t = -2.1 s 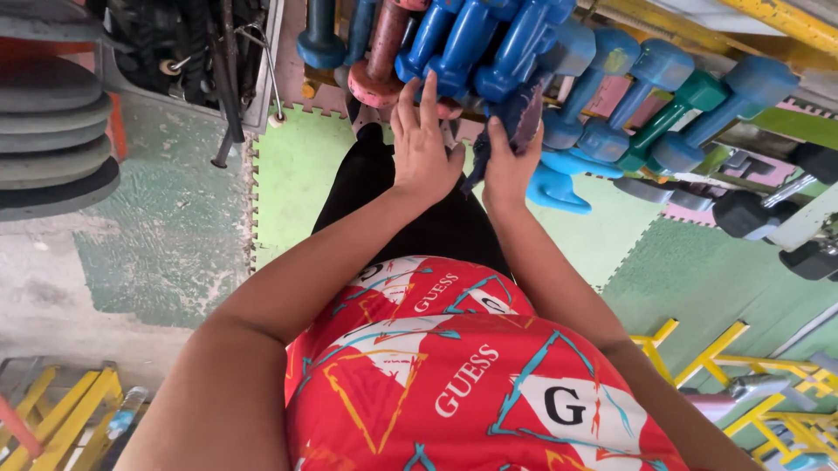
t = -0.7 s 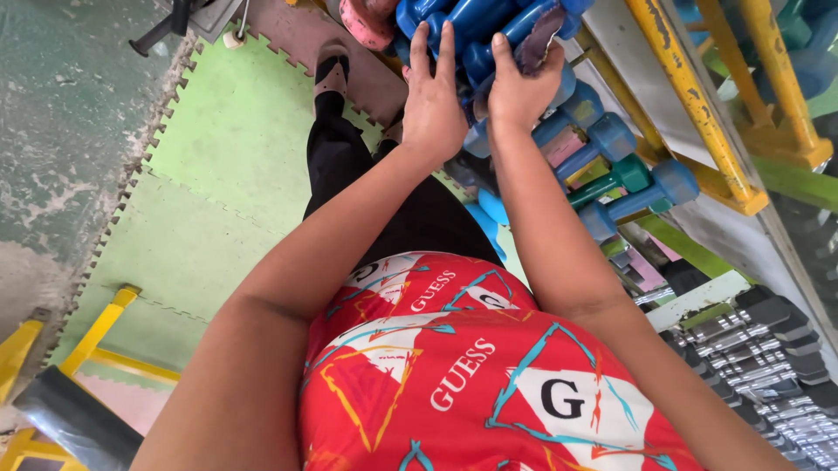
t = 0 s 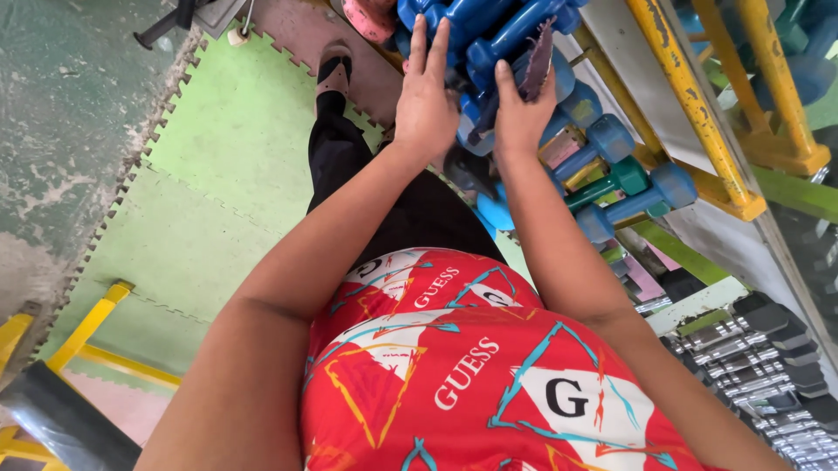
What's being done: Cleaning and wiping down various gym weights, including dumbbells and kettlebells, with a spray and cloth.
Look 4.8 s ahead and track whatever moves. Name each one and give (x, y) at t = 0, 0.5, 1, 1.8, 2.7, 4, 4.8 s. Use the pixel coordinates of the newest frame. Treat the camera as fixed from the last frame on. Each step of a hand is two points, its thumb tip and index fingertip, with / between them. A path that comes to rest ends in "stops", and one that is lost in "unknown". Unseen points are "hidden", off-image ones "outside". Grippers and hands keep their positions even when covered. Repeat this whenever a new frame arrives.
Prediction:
navy, purple and grey cleaning cloth: (530, 68) (444, 132) (370, 167) (135, 383) outside outside outside
left hand: (443, 97)/(439, 20) (415, 158)/(402, 112) (353, 180)/(342, 157) (167, 383)/(121, 369) outside outside outside
right hand: (502, 65)/(532, 43) (428, 152)/(441, 126) (361, 187)/(364, 170) (167, 378)/(103, 389) outside outside outside

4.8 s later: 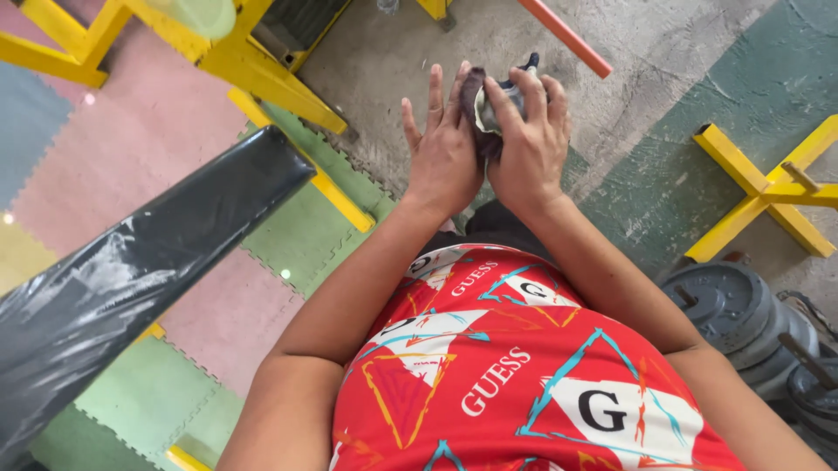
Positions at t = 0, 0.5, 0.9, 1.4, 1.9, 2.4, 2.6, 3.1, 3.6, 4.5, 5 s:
navy, purple and grey cleaning cloth: (495, 105) outside outside outside outside outside outside outside outside outside outside
left hand: (483, 137)/(473, 75) outside outside outside outside outside outside outside outside outside outside
right hand: (497, 136)/(490, 83) outside outside outside outside outside outside outside outside outside outside

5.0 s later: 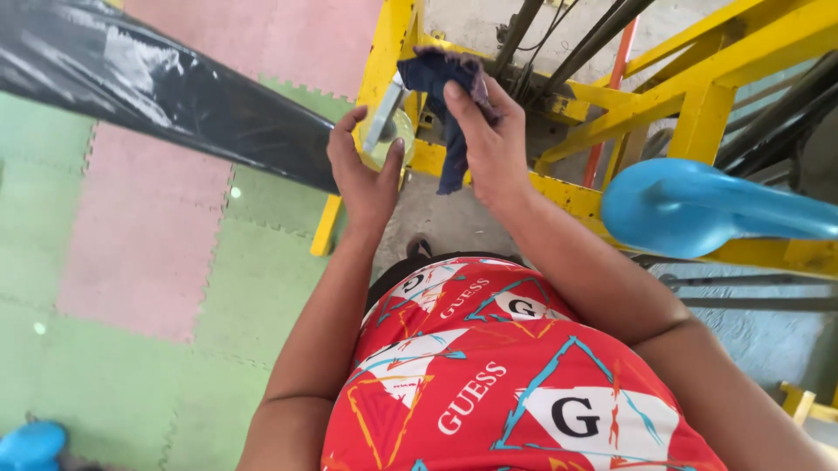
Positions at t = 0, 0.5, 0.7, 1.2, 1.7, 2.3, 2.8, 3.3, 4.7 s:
navy, purple and grey cleaning cloth: (445, 94) (425, 77) (470, 88) (585, 129) (595, 151) (609, 159) (642, 158) (739, 170) (804, 193)
light blue kettlebell: (681, 207) (681, 207) (681, 207) (681, 207) (681, 207) (681, 207) (681, 207) (681, 207) (639, 213)
pale yellow spray bottle: (388, 131) (402, 135) (416, 138) (493, 184) (528, 215) (545, 222) (555, 208) (555, 179) (562, 181)
left hand: (398, 144)/(360, 112) (424, 142)/(411, 85) (442, 141)/(428, 87) (502, 197)/(517, 154) (529, 236)/(547, 198) (556, 234)/(576, 200) (582, 211)/(589, 188) (585, 186)/(595, 151) (687, 208)/(695, 189)
right hand: (451, 91)/(443, 84) (432, 80)/(423, 69) (510, 77)/(471, 67) (600, 137)/(578, 119) (632, 142)/(594, 131) (645, 148)/(609, 138) (654, 178)/(650, 137) (758, 191)/(777, 138) (792, 185)/(829, 180)

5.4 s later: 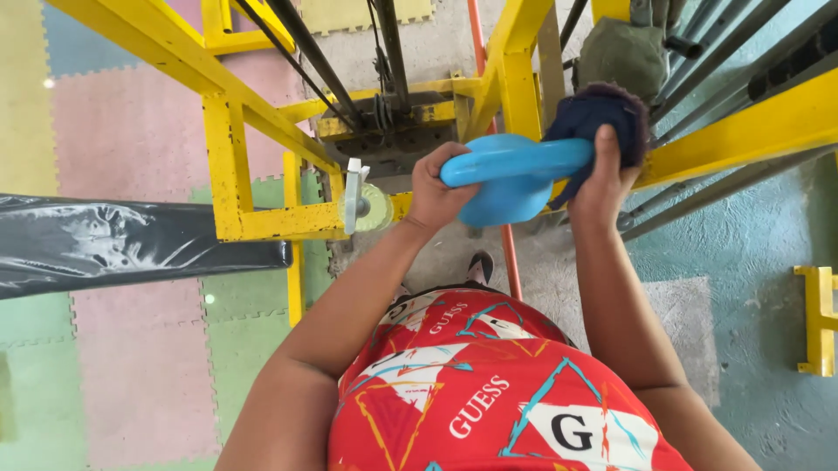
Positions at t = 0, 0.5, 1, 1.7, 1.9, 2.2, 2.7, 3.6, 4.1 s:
navy, purple and grey cleaning cloth: (600, 128) (444, 160) (461, 176) (493, 156) (566, 149) (605, 155) (485, 211) (484, 214) (563, 200)
light blue kettlebell: (505, 175) (514, 171) (512, 171) (492, 197) (507, 188) (505, 188) (530, 167) (532, 169) (515, 187)
left hand: (477, 177)/(472, 158) (463, 205)/(439, 146) (424, 233)/(417, 170) (470, 160)/(470, 127) (526, 160)/(525, 133) (552, 158)/(555, 133) (550, 161)/(548, 135) (550, 170)/(549, 136) (552, 173)/(555, 135)
right hand: (607, 131)/(617, 114) (442, 183)/(455, 149) (417, 199)/(421, 172) (488, 180)/(499, 138) (552, 152)/(571, 128) (576, 170)/(625, 146) (487, 225)/(491, 190) (479, 223)/(481, 196) (543, 209)/(554, 182)

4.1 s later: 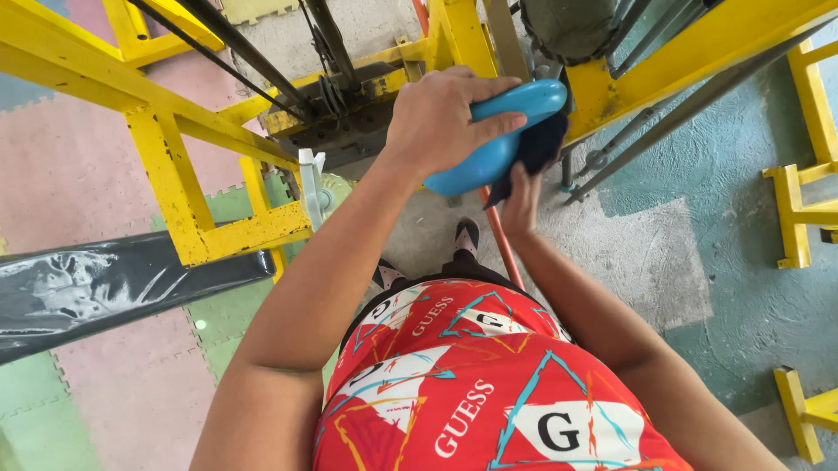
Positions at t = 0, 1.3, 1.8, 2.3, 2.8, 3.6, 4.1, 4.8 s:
navy, purple and grey cleaning cloth: (537, 150) (439, 206) (534, 142) (539, 121) (526, 98) (554, 145) (571, 151) (548, 129)
left hand: (521, 123)/(516, 81) (518, 122)/(515, 82) (518, 118)/(512, 72) (484, 125)/(518, 74) (515, 99)/(489, 92) (520, 71)/(488, 48) (513, 94)/(446, 32) (518, 97)/(478, 25)
right hand: (517, 164)/(523, 133) (452, 219)/(433, 197) (531, 145)/(527, 120) (543, 114)/(529, 92) (501, 122)/(528, 75) (516, 173)/(539, 126) (572, 165)/(570, 142) (512, 98)/(503, 80)

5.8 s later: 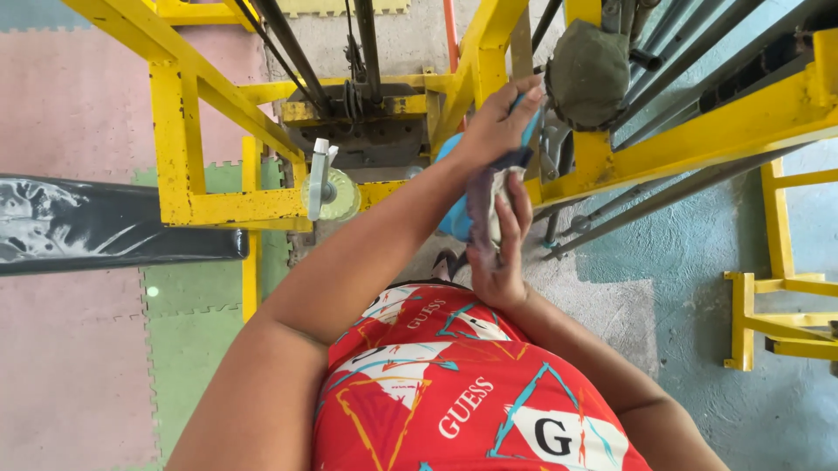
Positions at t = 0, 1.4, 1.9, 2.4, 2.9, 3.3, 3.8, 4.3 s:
navy, purple and grey cleaning cloth: (491, 203) (536, 167) (535, 154) (523, 186) (511, 183) (526, 134) (483, 202) (518, 181)
light blue kettlebell: (471, 177) (472, 170) (466, 168) (465, 154) (460, 147) stops
left hand: (539, 96)/(540, 83) (522, 162)/(515, 102) (519, 153)/(513, 96) (519, 127)/(493, 74) (517, 129)/(482, 71) (516, 125)/(478, 69) stops
right hand: (473, 241)/(501, 198) (515, 197)/(528, 176) (533, 161)/(531, 139) (508, 193)/(492, 183) (499, 161)/(516, 131) (505, 131)/(507, 117) (453, 222)/(487, 212) (503, 195)/(510, 176)

